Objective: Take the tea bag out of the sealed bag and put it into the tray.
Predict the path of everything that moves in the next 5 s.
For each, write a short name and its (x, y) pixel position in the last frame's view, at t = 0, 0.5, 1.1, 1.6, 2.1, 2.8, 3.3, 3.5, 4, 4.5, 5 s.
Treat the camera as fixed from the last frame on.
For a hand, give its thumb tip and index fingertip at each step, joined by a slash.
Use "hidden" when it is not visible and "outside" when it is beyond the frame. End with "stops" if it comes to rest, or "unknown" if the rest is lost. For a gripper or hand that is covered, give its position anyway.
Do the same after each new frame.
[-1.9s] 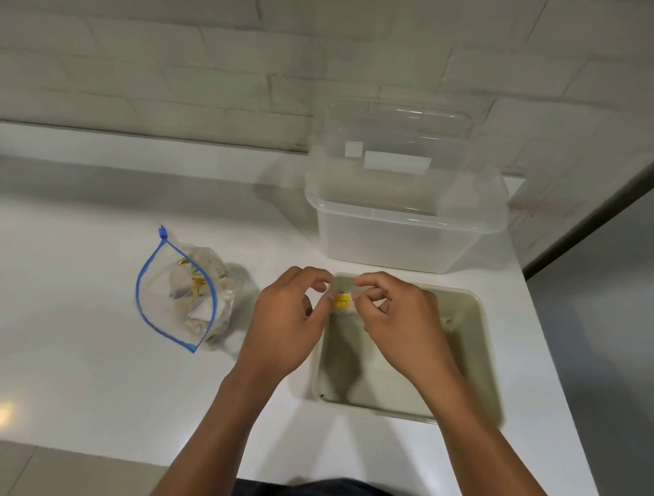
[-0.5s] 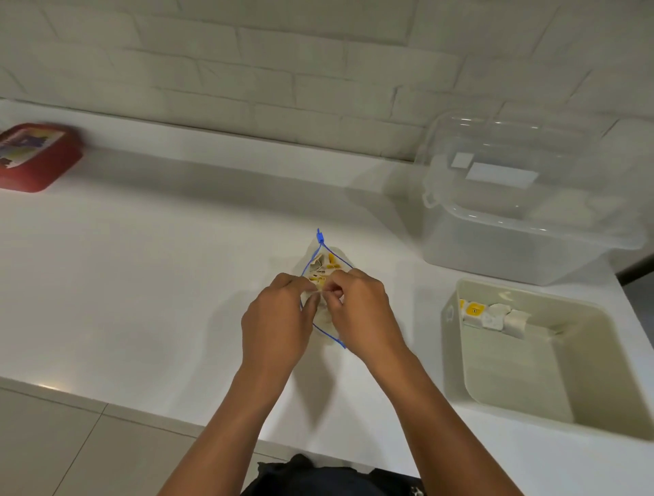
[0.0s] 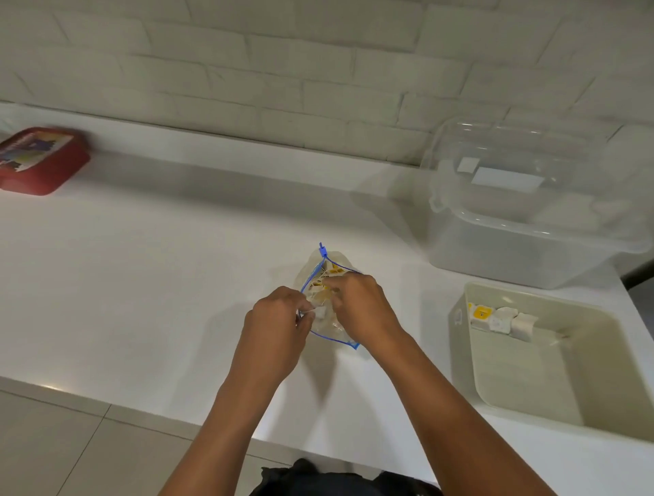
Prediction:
white tea bag with dangling yellow tag: hidden hidden (318, 275) (426, 285) (548, 322) (533, 338) (536, 339) (538, 340) (537, 338) (533, 334) (527, 337)
white tea bag: hidden hidden (367, 285) (475, 304) (579, 337) (568, 324) (560, 329) (560, 331) (557, 330) (560, 328) (567, 327)
left hand: (308, 313)/(311, 312) (300, 308)/(301, 310) (314, 275)/(313, 282) (420, 276)/(419, 284) (537, 316)/(531, 317) (531, 333)/(525, 334) (533, 333)/(530, 335) (533, 334)/(532, 336) (534, 332)/(534, 337) (527, 326)/(527, 329) (521, 327)/(522, 328)
right hand: (341, 297)/(321, 287) (326, 286)/(327, 291) (362, 268)/(370, 284) (467, 278)/(481, 300) (581, 335)/(563, 332) (564, 339)/(546, 328) (563, 343)/(550, 327) (560, 344)/(544, 328) (554, 346)/(545, 325) (558, 349)/(538, 327) (542, 350)/(517, 337)

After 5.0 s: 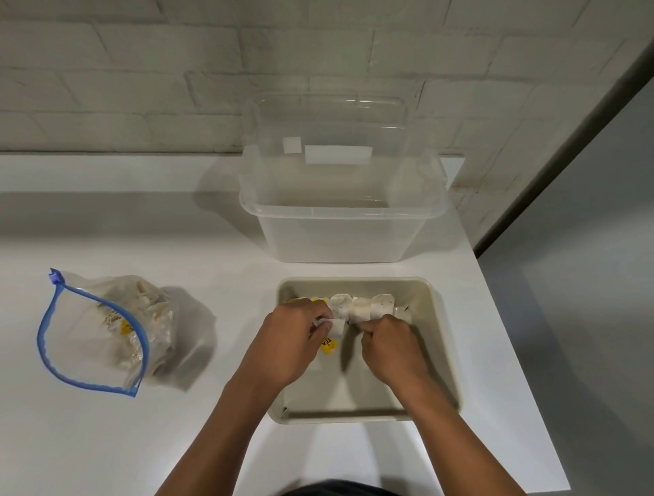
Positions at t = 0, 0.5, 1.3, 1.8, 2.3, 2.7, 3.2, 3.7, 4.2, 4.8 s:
white tea bag with dangling yellow tag: (335, 328) (357, 315) (409, 317) (396, 320) (405, 316) (406, 311) (404, 306) (407, 306) (404, 309) (408, 306)
left hand: (328, 319)/(331, 320) (352, 310)/(355, 311) (403, 313)/(409, 307) (376, 318)/(378, 310) (399, 315)/(406, 308) (397, 303)/(401, 302) (395, 298)/(384, 304) (409, 298)/(382, 306) (378, 320)/(407, 310) (387, 319)/(407, 301)
right hand: (370, 332)/(352, 323) (388, 339)/(378, 351) (414, 316)/(412, 301) (409, 313)/(406, 309) (426, 305)/(425, 292) (437, 305)/(442, 291) (437, 305)/(440, 292) stops

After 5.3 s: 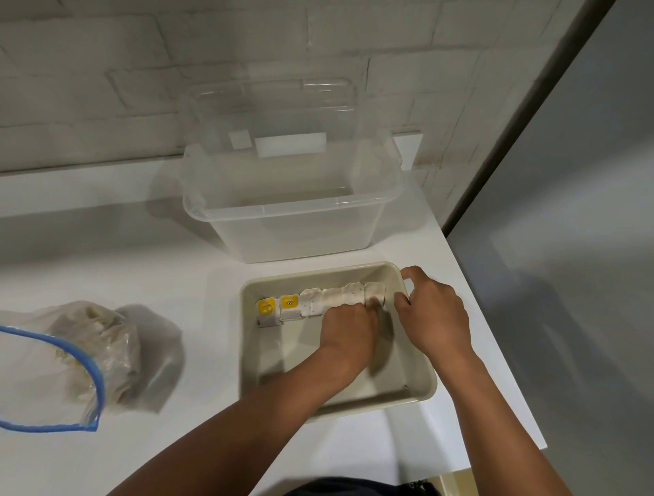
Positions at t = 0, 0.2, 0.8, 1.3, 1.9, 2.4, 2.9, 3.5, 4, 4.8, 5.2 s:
clear zip bag with blue seal: (64, 363) (64, 363) (64, 363) (64, 363) (64, 363) (64, 363) (64, 363) (49, 367) (15, 380) outside outside
white tea bag with yellow tag: hidden hidden hidden hidden hidden hidden hidden hidden (19, 380) (17, 374) outside
left hand: (357, 320)/(369, 293) (361, 319)/(371, 293) (348, 320)/(355, 304) (342, 326)/(356, 302) (327, 316)/(325, 280) (120, 376)/(109, 337) (2, 411)/(5, 395) outside/(6, 382) (14, 393)/(7, 358) (5, 383)/(9, 379) outside
right hand: (403, 290)/(404, 274) (403, 289)/(404, 271) (365, 321)/(361, 305) (367, 326)/(368, 295) (338, 320)/(334, 296) (141, 367)/(133, 331) (30, 400)/(8, 390) (75, 345)/(72, 356) (26, 376)/(30, 383) (50, 370)/(14, 359) (17, 377)/outside

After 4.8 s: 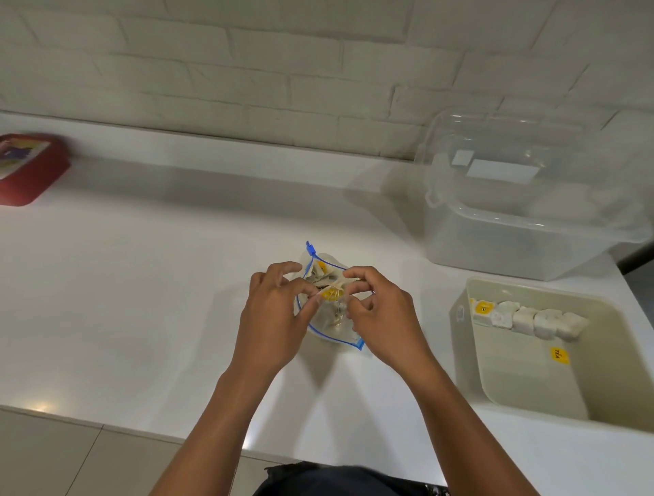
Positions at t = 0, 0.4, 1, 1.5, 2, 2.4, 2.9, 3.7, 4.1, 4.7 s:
white tea bag with yellow tag: (331, 292) (325, 284) (335, 297) (334, 332) (321, 332) (319, 333) (321, 328) (339, 307) (317, 328) (316, 329)
left hand: (319, 297)/(318, 295) (320, 291)/(320, 292) (323, 303)/(323, 309) (326, 346)/(334, 332) (325, 334)/(321, 334) (323, 331)/(319, 334) (319, 329)/(312, 331) (334, 309)/(334, 310) (312, 327)/(308, 331) (313, 329)/(312, 328)
right hand: (355, 297)/(341, 280) (345, 294)/(332, 273) (356, 305)/(328, 288) (337, 328)/(338, 331) (347, 294)/(336, 288) (348, 281)/(341, 277) (352, 275)/(351, 280) (348, 261)/(343, 266) (344, 272)/(331, 271) (355, 310)/(348, 314)

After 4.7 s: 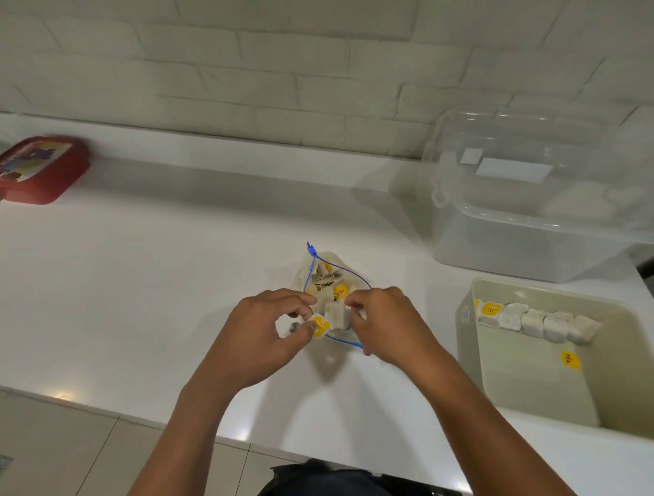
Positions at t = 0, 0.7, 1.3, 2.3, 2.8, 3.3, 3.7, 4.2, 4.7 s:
white tea bag with yellow tag: (316, 326) (320, 320) (404, 283) (519, 332) (523, 335) stops
white tea bag with yellow tag: (338, 315) (357, 308) (445, 295) (510, 349) (506, 345) (483, 327) (469, 319) stops
left hand: (313, 326)/(311, 325) (316, 320)/(312, 319) (390, 280)/(391, 285) (496, 328)/(499, 331) (502, 333)/(504, 335) stops
right hand: (356, 308)/(350, 313) (351, 300)/(348, 306) (450, 277)/(443, 265) (517, 349)/(516, 346) (508, 340)/(511, 340) (487, 332)/(484, 330) (478, 321)/(483, 324) (480, 313)/(489, 323) (481, 320)/(489, 330)

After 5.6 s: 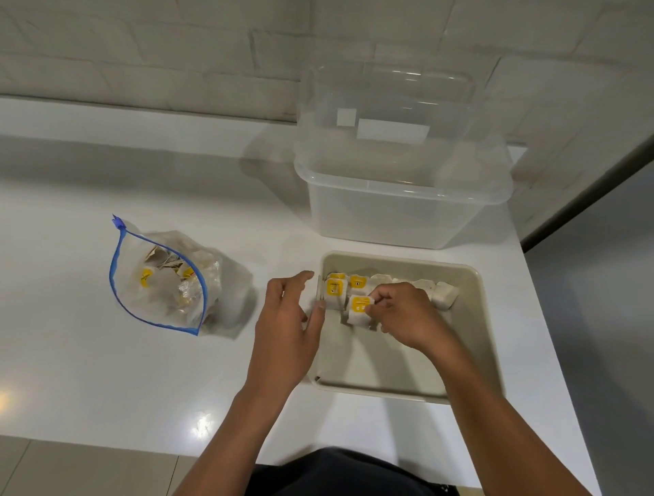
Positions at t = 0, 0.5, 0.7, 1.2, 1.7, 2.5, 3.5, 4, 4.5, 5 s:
clear zip bag with blue seal: (167, 279) (167, 279) (167, 279) (167, 279) (167, 279) (167, 279) (131, 279) (65, 280) (65, 280) (129, 273)
white tea bag with yellow tag: (360, 310) (356, 297) (357, 294) (357, 295) (356, 295) stops
white tea bag: hidden hidden hidden hidden hidden hidden (152, 269) (109, 281) (89, 305) (101, 298)
left hand: (320, 304)/(313, 274) (321, 303)/(321, 285) (321, 303)/(320, 288) (321, 303)/(320, 288) (321, 303)/(318, 285) (207, 289)/(215, 288) (123, 306)/(115, 257) (92, 297)/(105, 296) (88, 309)/(99, 320) (102, 298)/(108, 311)
right hand: (368, 308)/(368, 313) (369, 295)/(376, 306) (367, 292)/(374, 302) (367, 289)/(374, 300) (369, 285)/(381, 296) (224, 291)/(214, 301) (168, 268)/(167, 276) (117, 286)/(118, 295) (121, 330)/(82, 308) (165, 283)/(157, 271)

